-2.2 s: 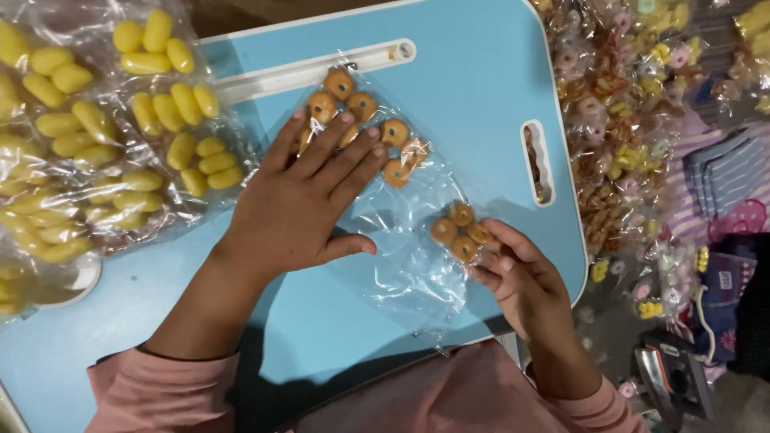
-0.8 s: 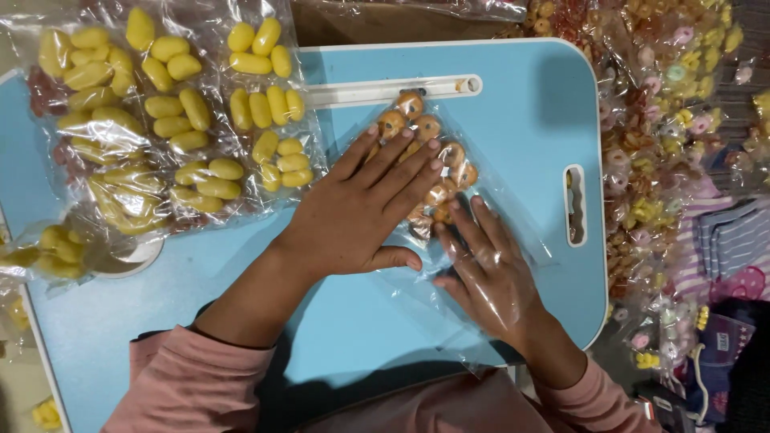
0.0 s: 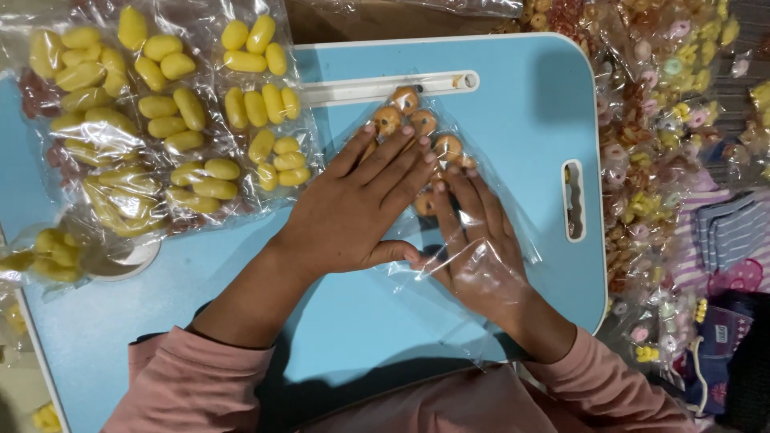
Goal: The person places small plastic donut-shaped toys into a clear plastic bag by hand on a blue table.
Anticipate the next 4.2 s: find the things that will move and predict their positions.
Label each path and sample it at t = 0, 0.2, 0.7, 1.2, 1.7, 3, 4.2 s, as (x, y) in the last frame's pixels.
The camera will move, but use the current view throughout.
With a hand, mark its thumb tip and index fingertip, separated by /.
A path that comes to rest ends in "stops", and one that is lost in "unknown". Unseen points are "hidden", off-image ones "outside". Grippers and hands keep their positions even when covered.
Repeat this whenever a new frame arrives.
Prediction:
clear plastic bag of donut toys: (427, 219) (430, 217) (427, 217) (428, 214) (426, 215) (407, 205) (452, 209)
small packet of orange donuts: (431, 190) (432, 188) (434, 183) (431, 184) (415, 188) stops
left hand: (426, 260)/(433, 158) (427, 253)/(433, 161) (431, 258)/(450, 168) (431, 256)/(442, 171) (431, 253)/(445, 168) (403, 251)/(409, 184) (433, 257)/(439, 187)
right hand: (410, 261)/(439, 190) (409, 266)/(439, 191) (401, 293)/(424, 213) (439, 261)/(451, 214) (436, 278)/(440, 223) (630, 274)/(633, 265) (693, 210)/(689, 216)

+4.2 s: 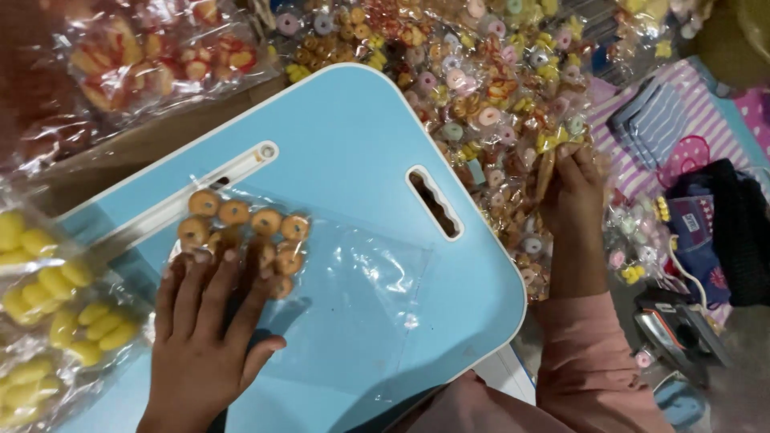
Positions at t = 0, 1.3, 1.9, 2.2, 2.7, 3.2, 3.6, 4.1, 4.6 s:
clear plastic bag of donut toys: (289, 289) (213, 326) (213, 326) (213, 326) (213, 326) (213, 326) (213, 326) (213, 326) (235, 301)
small packet of orange donuts: (545, 172) (296, 317) (298, 318) (289, 324) (288, 324) (294, 322) (289, 323) (395, 245) (440, 312)
left hand: (284, 347)/(265, 275) (260, 319)/(288, 324) (262, 321)/(284, 337) (259, 325)/(273, 349) (258, 327)/(263, 355) (262, 326)/(285, 343) (258, 322)/(274, 342) (310, 370)/(308, 331) (351, 366)/(336, 380)
right hand: (556, 154)/(555, 162) (576, 186)/(581, 175) (390, 153)/(400, 154) (412, 123)/(422, 117) (504, 99)/(497, 111) unknown

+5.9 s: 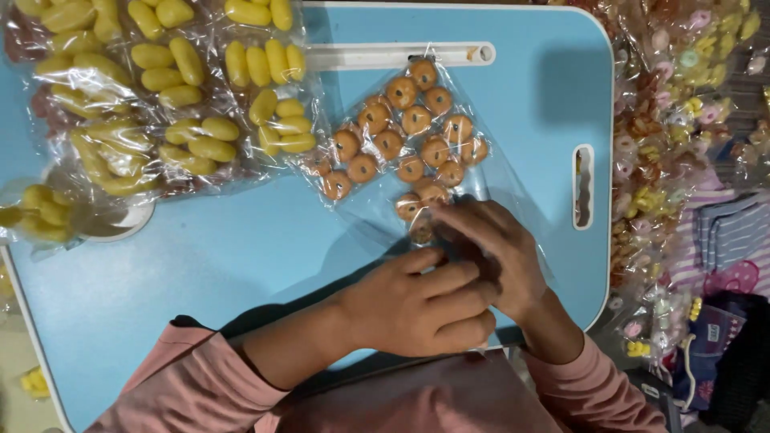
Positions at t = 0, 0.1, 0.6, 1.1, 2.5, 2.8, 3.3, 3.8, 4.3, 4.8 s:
clear plastic bag of donut toys: (421, 186) (423, 185) (428, 186) (432, 186) (459, 195) (459, 188) (460, 190) (456, 182) (454, 186) (472, 203)
small packet of orange donuts: hidden hidden hidden hidden hidden hidden (642, 194) (579, 250) (549, 213) hidden
left hand: (492, 317)/(471, 308) (472, 287)/(469, 246) (411, 225)/(424, 160) (412, 224)/(433, 168) (409, 238)/(436, 200) (408, 237)/(436, 199) (400, 233)/(438, 197) (405, 230)/(441, 196) (403, 232)/(443, 197) (418, 239)/(446, 203)
right hand: (454, 235)/(439, 209) (449, 227)/(446, 198) (462, 203)/(442, 175) (440, 223)/(427, 206) (653, 252)/(648, 244) (617, 229)/(617, 219) (647, 209)/(659, 195) (622, 265)/(616, 269) (537, 229)/(565, 190) outside

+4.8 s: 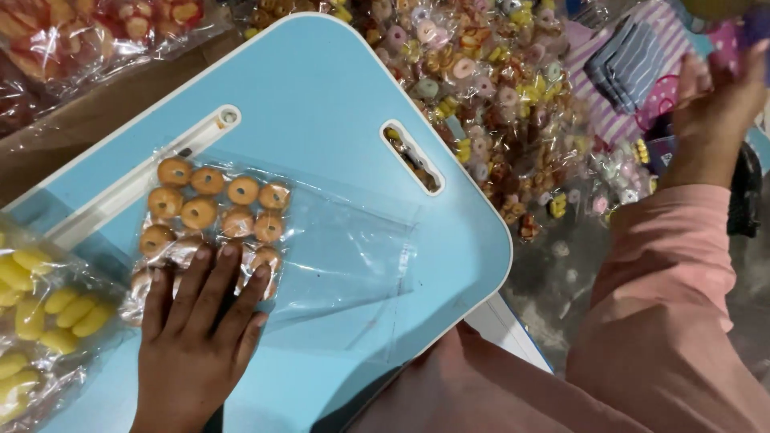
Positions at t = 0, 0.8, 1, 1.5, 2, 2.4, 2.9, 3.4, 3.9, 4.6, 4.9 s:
clear plastic bag of donut toys: (271, 262) (266, 259) (264, 258) (268, 257) (269, 258) (268, 259) (265, 262) (264, 261) (269, 259) (284, 251) (284, 251)
small packet of orange donuts: hidden hidden hidden hidden hidden hidden hidden hidden (435, 172) (247, 284) (240, 299)
left hand: (263, 313)/(265, 267) (260, 310)/(260, 267) (258, 311)/(259, 268) (259, 310)/(260, 269) (261, 312)/(260, 269) (260, 312)/(260, 268) (258, 314)/(258, 270) (256, 315)/(255, 271) (266, 335)/(250, 289) (234, 303)/(219, 281) (227, 317)/(210, 273)
right hand: (724, 57)/(717, 46) (520, 155)/(531, 160) (524, 157)/(531, 148) (543, 142)/(542, 129) (514, 153)/(508, 145) (506, 170)/(506, 155) (533, 125)/(527, 122) (509, 140)/(515, 127) (439, 185)/(442, 170) (263, 289)/(260, 262) (255, 309)/(238, 274)

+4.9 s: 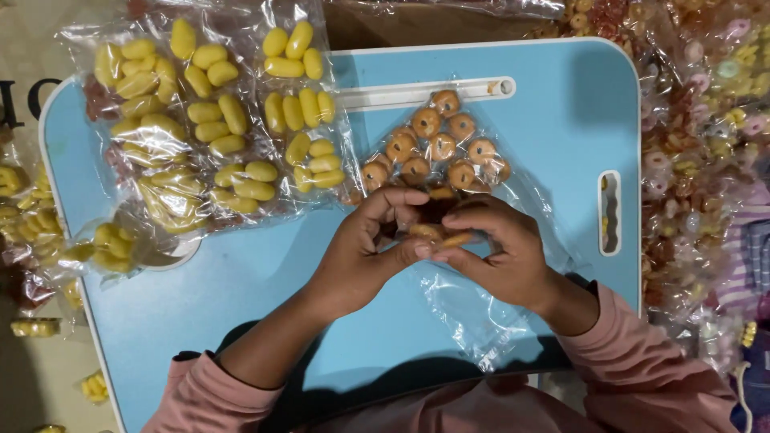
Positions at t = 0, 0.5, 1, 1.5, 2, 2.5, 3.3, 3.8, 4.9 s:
small packet of orange donuts: (438, 236) (438, 256) (438, 266) (447, 258) (438, 242) (436, 251) (421, 219) (433, 208) (452, 280)
left hand: (429, 244)/(425, 199) (430, 262)/(432, 215) (436, 272)/(436, 242) (437, 272)/(424, 262) (431, 251)/(429, 231) (437, 259)/(432, 213) (398, 201)/(397, 204) (406, 230)/(413, 177) (432, 261)/(429, 247)
right hand: (438, 250)/(449, 216) (428, 263)/(440, 239) (444, 270)/(451, 269) (452, 268)/(466, 248) (440, 257)/(457, 240) (442, 251)/(446, 240) (458, 200)/(454, 195) (473, 180)/(468, 174) (442, 276)/(431, 232)

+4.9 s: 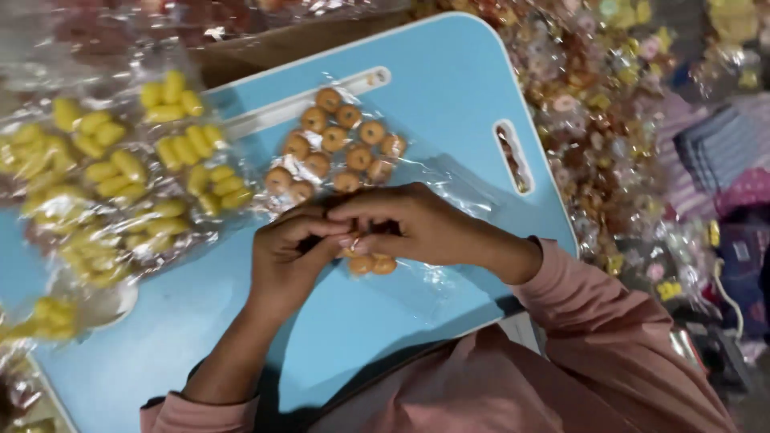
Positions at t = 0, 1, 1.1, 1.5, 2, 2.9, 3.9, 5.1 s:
small packet of orange donuts: (369, 251) (340, 219) (340, 213) (340, 217) (338, 213) (347, 201) (387, 183) (398, 189)
small packet of orange donuts: hidden hidden hidden hidden hidden (548, 77) (454, 251) hidden
left hand: (351, 241)/(345, 229) (327, 235)/(333, 266) (317, 229)/(332, 245) (327, 242)/(317, 206) (325, 241)/(325, 216) (334, 228)/(339, 204) (341, 220)/(351, 191) (340, 224)/(350, 214)
right hand: (353, 248)/(331, 213) (640, 111)/(610, 127) (614, 95)/(596, 111) (490, 108)/(482, 77) (612, 96)/(614, 87) (545, 90)/(560, 70) (470, 240)/(460, 244) (578, 109)/(571, 111)

